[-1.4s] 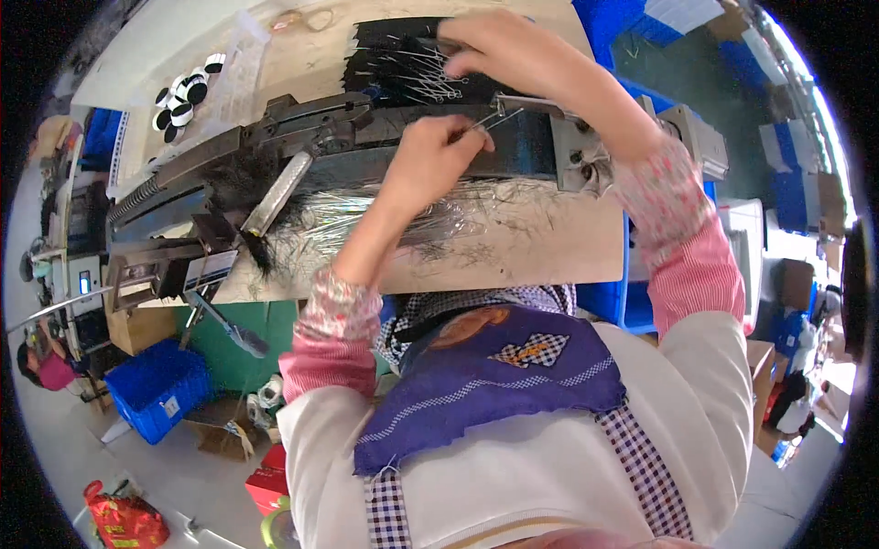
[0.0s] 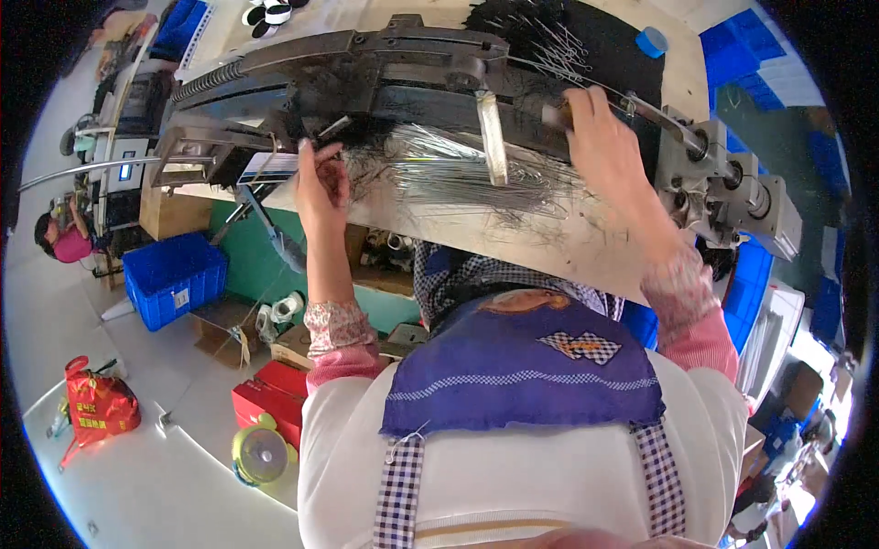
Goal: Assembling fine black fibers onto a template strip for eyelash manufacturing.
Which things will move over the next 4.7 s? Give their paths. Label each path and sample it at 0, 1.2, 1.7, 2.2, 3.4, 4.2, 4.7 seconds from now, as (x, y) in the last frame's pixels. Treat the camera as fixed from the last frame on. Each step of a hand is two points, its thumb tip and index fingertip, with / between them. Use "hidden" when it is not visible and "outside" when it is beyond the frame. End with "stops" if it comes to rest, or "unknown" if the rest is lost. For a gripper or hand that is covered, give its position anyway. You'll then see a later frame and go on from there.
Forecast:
yellow slotted fiber holder: (552, 117) (538, 62) (535, 67) (534, 71) (534, 80) (568, 131) (568, 131)
flat gray metal plate: hidden hidden (571, 14) (543, 62) hidden (597, 201) (676, 233)
blue-handled cutter lever: (286, 248) (286, 248) (286, 248) (286, 248) (286, 248) (229, 267) (291, 253)
thin metal wire: hidden hidden hidden hidden hidden (561, 188) (614, 195)
left hand: (305, 143)/(338, 146) (542, 74)/(556, 92) (485, 47)/(568, 60) (467, 62)/(547, 62) (497, 63)/(535, 73) (241, 266)/(203, 269) (601, 243)/(593, 167)
right hand: (571, 125)/(575, 96) (562, 71)/(545, 58) (580, 47)/(559, 26) (578, 71)/(564, 60) (578, 136)/(583, 109) (588, 205)/(597, 195) (644, 198)/(647, 183)

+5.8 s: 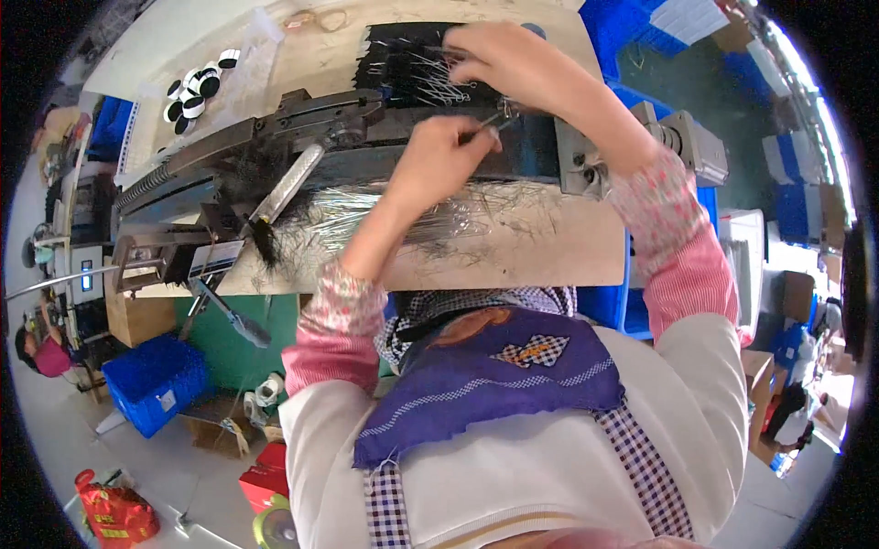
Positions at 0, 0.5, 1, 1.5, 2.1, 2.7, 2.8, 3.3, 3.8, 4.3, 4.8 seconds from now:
yellow slotted fiber holder: (465, 153) (465, 153) (465, 153) (464, 138) (552, 225) (435, 99) (440, 97) (417, 105) (422, 105) (420, 98) (421, 109)
flat gray metal plate: (456, 54) (443, 80) (404, 100) (459, 124) (561, 205) (442, 60) (445, 57) (420, 107) (423, 95) (423, 50) (433, 62)
silver clamp lever: (290, 185) (290, 185) (380, 175) stops
thin metal wire: (496, 119) (403, 98) (379, 102) (465, 107) stops
left hand: (488, 141)/(485, 140) (375, 110)/(385, 90) (409, 177)/(396, 169) (254, 213)/(274, 213) (453, 105)/(468, 126) (418, 103)/(446, 121) (418, 103)/(452, 117) (364, 113)/(434, 96) (355, 117)/(420, 102) (343, 118)/(415, 99) (345, 127)/(411, 110)
right hand: (460, 69)/(465, 55) (425, 101)/(419, 87) (408, 112)/(401, 101) (483, 130)/(473, 119) (561, 212)/(563, 203) (443, 86)/(432, 85) (445, 82)/(435, 84) (465, 105)/(435, 90) (462, 96)/(452, 90) (447, 57)/(443, 44) (461, 70)/(455, 54)

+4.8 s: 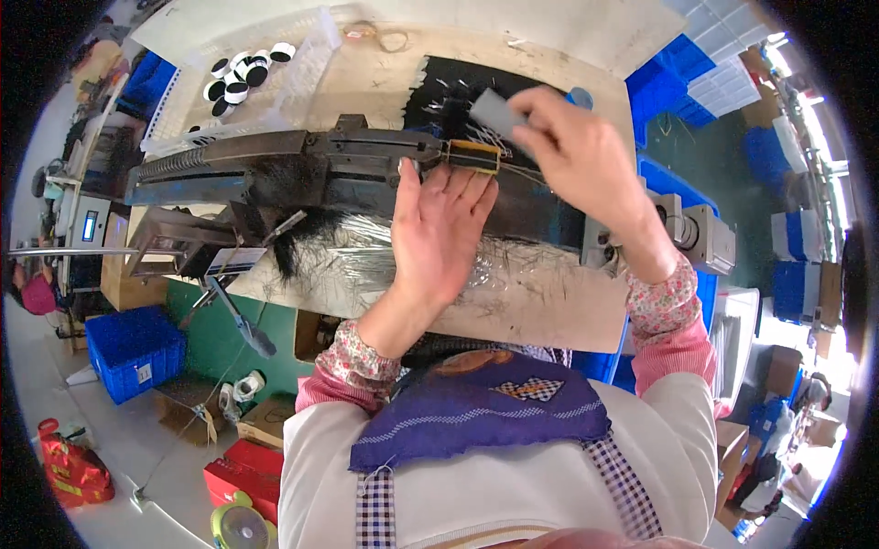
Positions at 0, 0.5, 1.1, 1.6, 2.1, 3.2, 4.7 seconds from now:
yellow slotted fiber holder: (474, 156) (458, 142) (488, 207) (488, 207) (488, 207) hidden (516, 229)
flat gray metal plate: (500, 117) (533, 203) (553, 272) (689, 217) hidden (535, 166) (518, 215)
blue-handled cutter lever: (255, 338) (255, 338) (255, 338) (216, 298) (250, 342) stops
thin metal wire: hidden hidden (526, 260) (629, 241) hidden (524, 178) (538, 172)
left hand: (400, 159)/(466, 158) (418, 134)/(464, 150) (394, 301)/(370, 249) (254, 310)/(212, 310) (403, 265)/(409, 254) (508, 179)/(503, 176) (281, 234)/(297, 240)
right hand: (524, 132)/(522, 114) (494, 171)/(500, 156) (556, 279)/(552, 260) (664, 210)/(660, 201) (575, 173)/(565, 158) (541, 176)/(544, 165) (522, 224)/(534, 215)

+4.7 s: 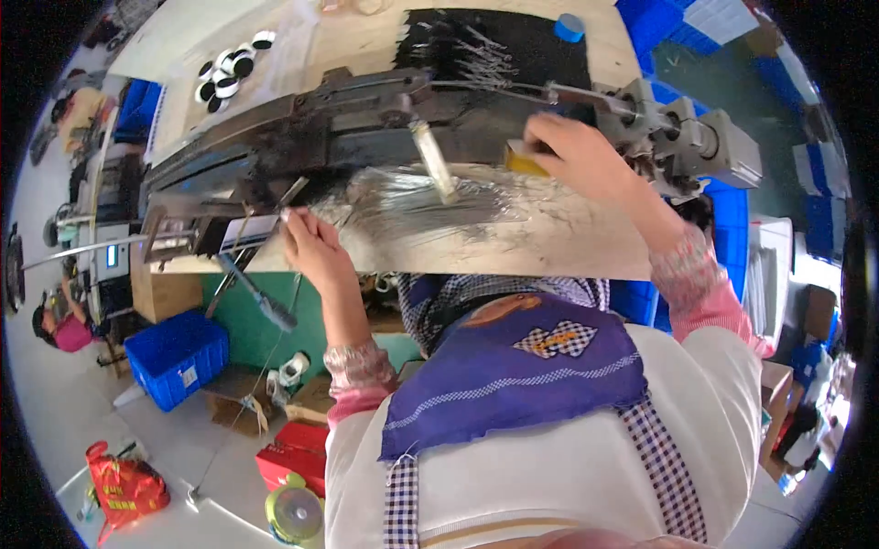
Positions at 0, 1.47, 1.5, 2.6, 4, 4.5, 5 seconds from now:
yellow slotted fiber holder: (525, 161) (465, 87) (463, 87) (463, 83) (516, 135) stops
flat gray metal plate: (525, 145) (504, 26) (485, 43) (467, 55) (581, 207) (563, 153) (532, 85)
blue-handled cutter lever: (276, 313) (276, 313) (276, 313) (276, 313) (276, 313) (242, 292) (269, 316)
thin metal wire: hidden hidden hidden hidden (543, 204) (565, 170) (510, 191)
left hand: (290, 206)/(307, 209) (400, 84)/(491, 77) (394, 84)/(489, 77) (388, 96)/(464, 82) (409, 248)/(432, 201) (269, 290)/(229, 291) (433, 188)/(443, 194)
right hand: (531, 154)/(542, 144) (509, 55)/(492, 38) (509, 57)/(493, 41) (484, 56)/(469, 46) (576, 210)/(575, 196) (631, 134)/(633, 130) (551, 99)/(541, 85)

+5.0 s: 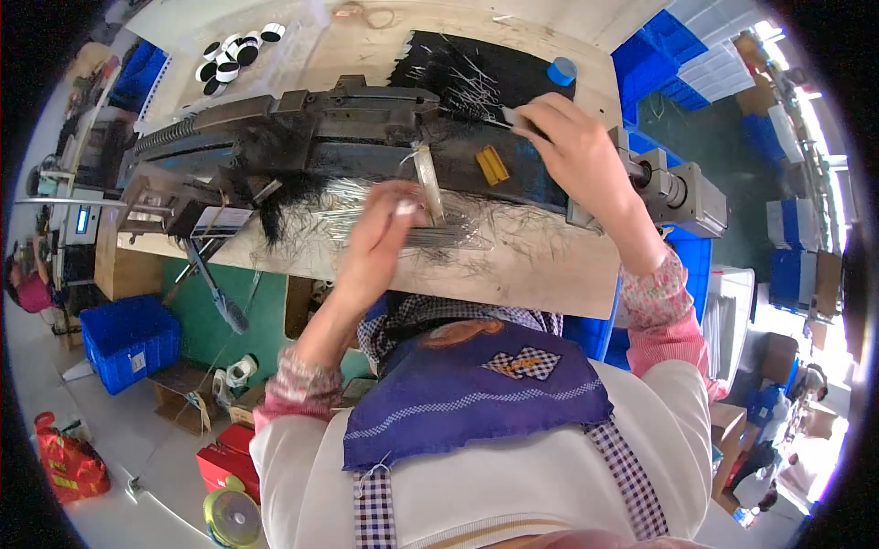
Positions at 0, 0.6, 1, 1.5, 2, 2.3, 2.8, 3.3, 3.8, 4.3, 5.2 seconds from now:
yellow slotted fiber holder: (492, 165) (492, 165) (492, 165) (492, 165) (492, 165) (484, 162) (522, 204) (574, 218) (460, 106) stops
flat gray metal plate: (518, 119) (491, 92) (517, 123) (429, 96) (418, 110) (493, 192) (489, 157) (485, 123) (480, 91) (496, 50) (462, 99)
silver clamp lever: (429, 184) (429, 184) (429, 184) (429, 184) (406, 172) (415, 174) stops
thin metal wire: (481, 118) (461, 74) hidden hidden hidden hidden hidden hidden hidden hidden hidden
thin metal wire: (480, 217) (382, 243) (506, 141) (404, 104) (456, 115) (484, 123) stops
left hand: (408, 203)/(417, 211) (329, 229)/(350, 218) (497, 142)/(497, 142) (419, 181)/(421, 177) (441, 183)/(438, 179) (305, 193)/(329, 214) (276, 212)/(293, 218) (470, 114)/(482, 134) (453, 113)/(472, 137) (406, 96)/(487, 108) (391, 100)/(467, 100)
right hand: (533, 135)/(526, 120) (514, 110)/(508, 99) (526, 135)/(528, 120) (435, 102)/(434, 85) (436, 121)/(436, 108) (490, 182)/(485, 159) (522, 192)/(537, 186) (579, 202)/(583, 197) (477, 111)/(477, 115) (502, 62)/(495, 40) (488, 110)/(472, 99)

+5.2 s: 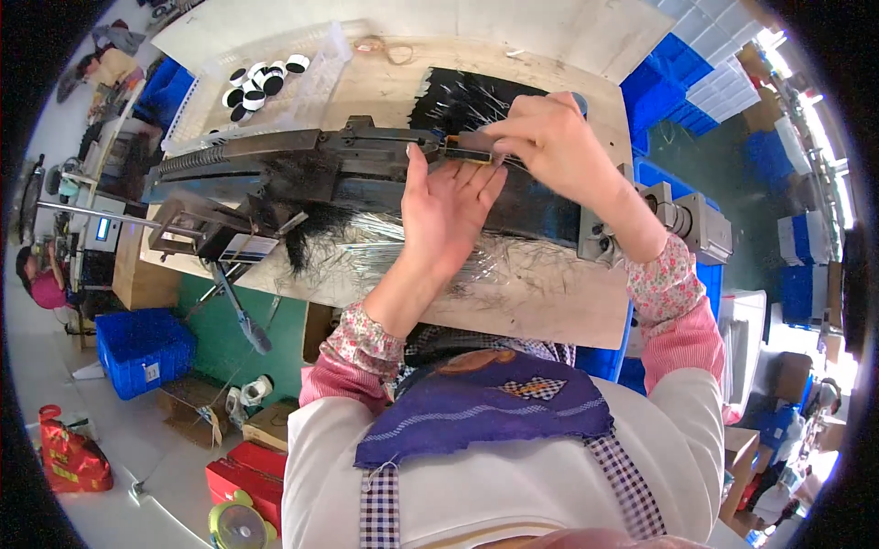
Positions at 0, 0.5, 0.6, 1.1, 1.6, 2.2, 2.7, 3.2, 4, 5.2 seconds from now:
yellow slotted fiber holder: (470, 150) (455, 147) (454, 144) (497, 175) (508, 194) (508, 194) (508, 194) (508, 194) (508, 194) (548, 263)
flat gray metal plate: (477, 143) (494, 211) (496, 222) (506, 272) (610, 261) (528, 267) (505, 175) (490, 163) (465, 145) (556, 248)
silver clamp lever: (433, 217) (433, 217) (433, 217) (433, 217) (433, 217) (433, 217) (433, 217) (433, 217) (341, 202) hidden
blue-handled cutter lever: (254, 334) (254, 334) (254, 334) (254, 334) (193, 319) (260, 328) stops
thin metal wire: (498, 161) (498, 161) (498, 161) (498, 161) (498, 161) (498, 161) (485, 151) (496, 96) hidden hidden
thin metal wire: hidden hidden hidden hidden (565, 252) (488, 271) (402, 163) (537, 205) (432, 148) (496, 161)
left hand: (410, 143)/(482, 143) (392, 151)/(463, 155) (399, 143)/(446, 172) (481, 179)/(494, 179) (218, 323)/(180, 316) (494, 297)/(496, 299) (441, 183)/(460, 209) (526, 219)/(519, 222) (352, 181)/(397, 199) (440, 202)/(456, 220)
right hand: (501, 154)/(486, 142) (494, 173)/(494, 156) (488, 174)/(495, 166) (519, 272)/(512, 256) (593, 255)/(594, 246) (509, 266)/(499, 254) (531, 176)/(512, 159) (521, 96)/(525, 87) (455, 157)/(455, 141) (549, 256)/(561, 244)

